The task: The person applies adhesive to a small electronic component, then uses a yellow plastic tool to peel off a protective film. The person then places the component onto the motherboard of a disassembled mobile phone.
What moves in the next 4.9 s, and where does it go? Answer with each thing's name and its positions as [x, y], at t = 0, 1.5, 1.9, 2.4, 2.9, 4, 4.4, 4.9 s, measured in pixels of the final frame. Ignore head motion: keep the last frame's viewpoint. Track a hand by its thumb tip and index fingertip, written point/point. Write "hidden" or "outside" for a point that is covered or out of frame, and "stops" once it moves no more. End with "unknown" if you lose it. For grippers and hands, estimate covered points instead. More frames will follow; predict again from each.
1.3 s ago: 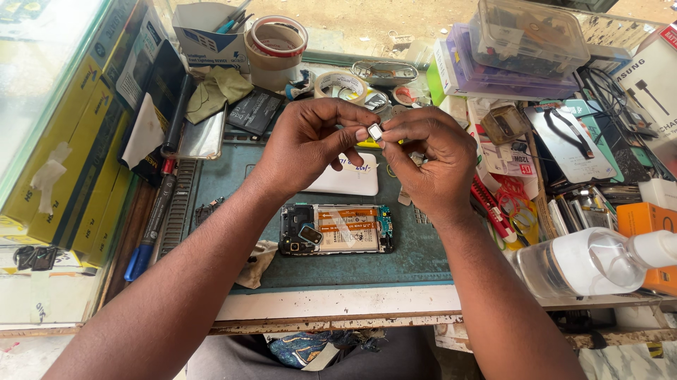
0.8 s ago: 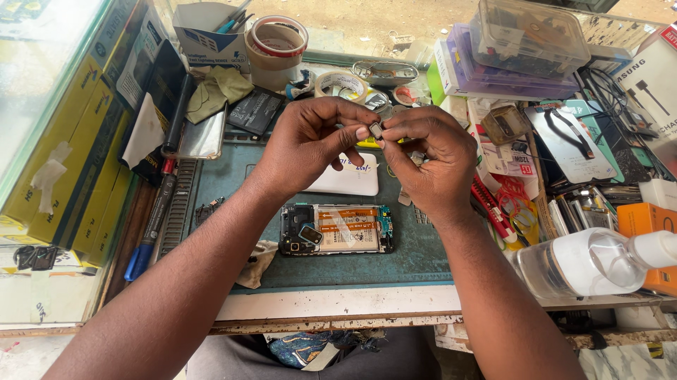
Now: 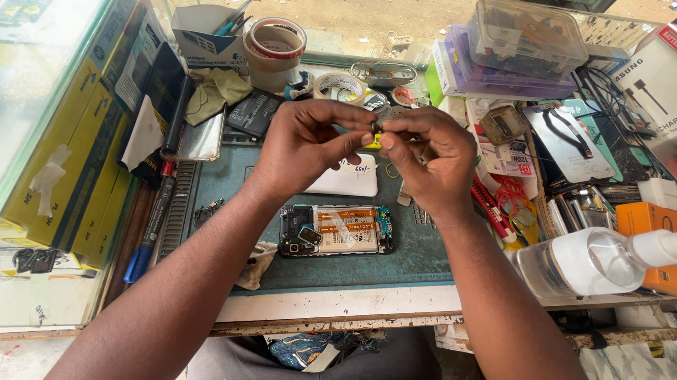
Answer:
right hand: [386, 138]/[389, 127] [393, 132]/[390, 132] [395, 130]/[393, 132] [402, 125]/[394, 128] [394, 128]/[392, 132] [386, 134]/[384, 134] [383, 136]/[384, 131] [379, 138]/[382, 123]

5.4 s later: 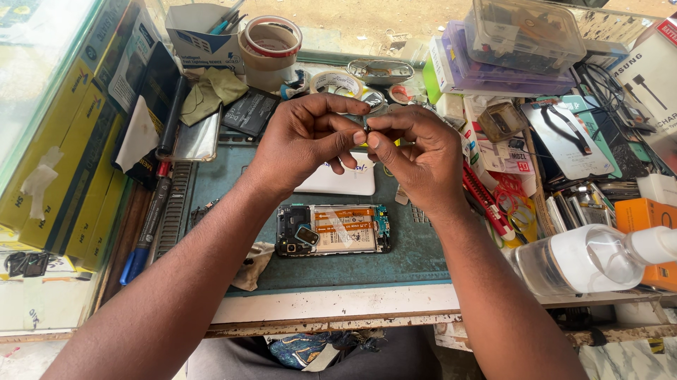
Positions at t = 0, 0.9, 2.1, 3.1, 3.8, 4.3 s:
right hand: [373, 139]/[374, 123] [366, 151]/[367, 120] [378, 138]/[383, 126] [385, 129]/[392, 120] [383, 129]/[392, 123] [371, 141]/[373, 135]

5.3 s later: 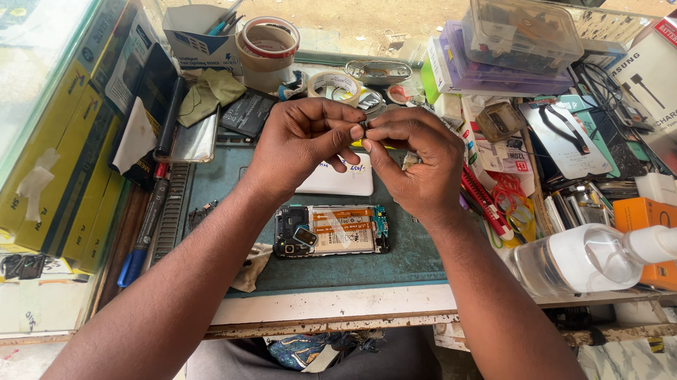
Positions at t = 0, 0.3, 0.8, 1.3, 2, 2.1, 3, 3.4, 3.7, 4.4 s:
small black and silver phone speaker component: [364, 125] [365, 128] [363, 131] [363, 130] [369, 125] [371, 126] [373, 135] stops
left hand: [353, 130]/[359, 119] [351, 127]/[359, 119] [356, 130]/[359, 105] [355, 129]/[359, 105] [358, 135]/[362, 127] [358, 137]/[362, 128] [362, 143]/[363, 134] stops
right hand: [368, 142]/[371, 137] [367, 142]/[374, 131] [363, 147]/[363, 120] [363, 149]/[364, 121] [370, 140]/[378, 117] [370, 139]/[378, 116] [380, 143]/[385, 130] [380, 143]/[386, 130] [380, 143]/[385, 131] [374, 149]/[380, 135]

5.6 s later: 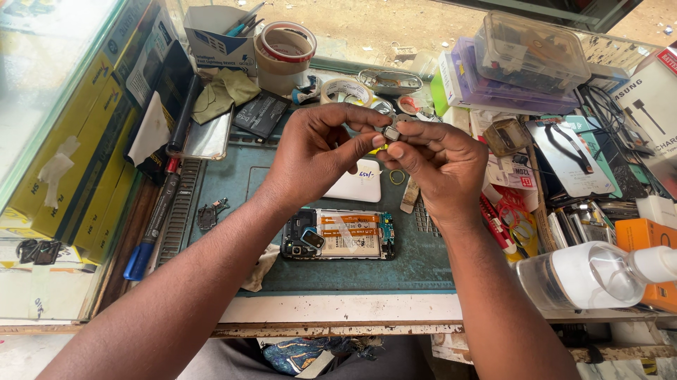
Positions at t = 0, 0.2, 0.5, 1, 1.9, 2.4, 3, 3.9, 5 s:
left hand: [379, 142]/[384, 123] [379, 141]/[385, 122] [377, 140]/[385, 126] [377, 139]/[382, 134] [374, 135]/[380, 128] [375, 139]/[383, 123] [374, 147]/[372, 140] stops
right hand: [399, 147]/[402, 128] [397, 148]/[400, 130] [395, 148]/[399, 130] [388, 146]/[396, 136] [386, 151]/[395, 132] [393, 145]/[398, 135] [394, 146]/[397, 135] [393, 143]/[393, 137] [395, 133]/[385, 126]

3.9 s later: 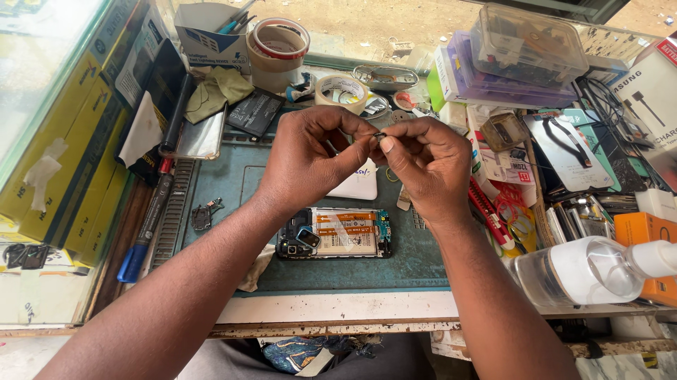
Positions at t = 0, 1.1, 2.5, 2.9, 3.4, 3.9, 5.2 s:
left hand: [370, 145]/[368, 141] [369, 137]/[370, 136] [362, 134]/[369, 120] [362, 134]/[365, 121] [363, 134]/[364, 121] [371, 144]/[372, 139] [363, 128]/[363, 119]
right hand: [388, 143]/[388, 136] [390, 132]/[381, 125] [377, 143]/[378, 125] [376, 142]/[379, 119] [384, 140]/[387, 130] [387, 146]/[393, 138] [374, 147]/[382, 120]

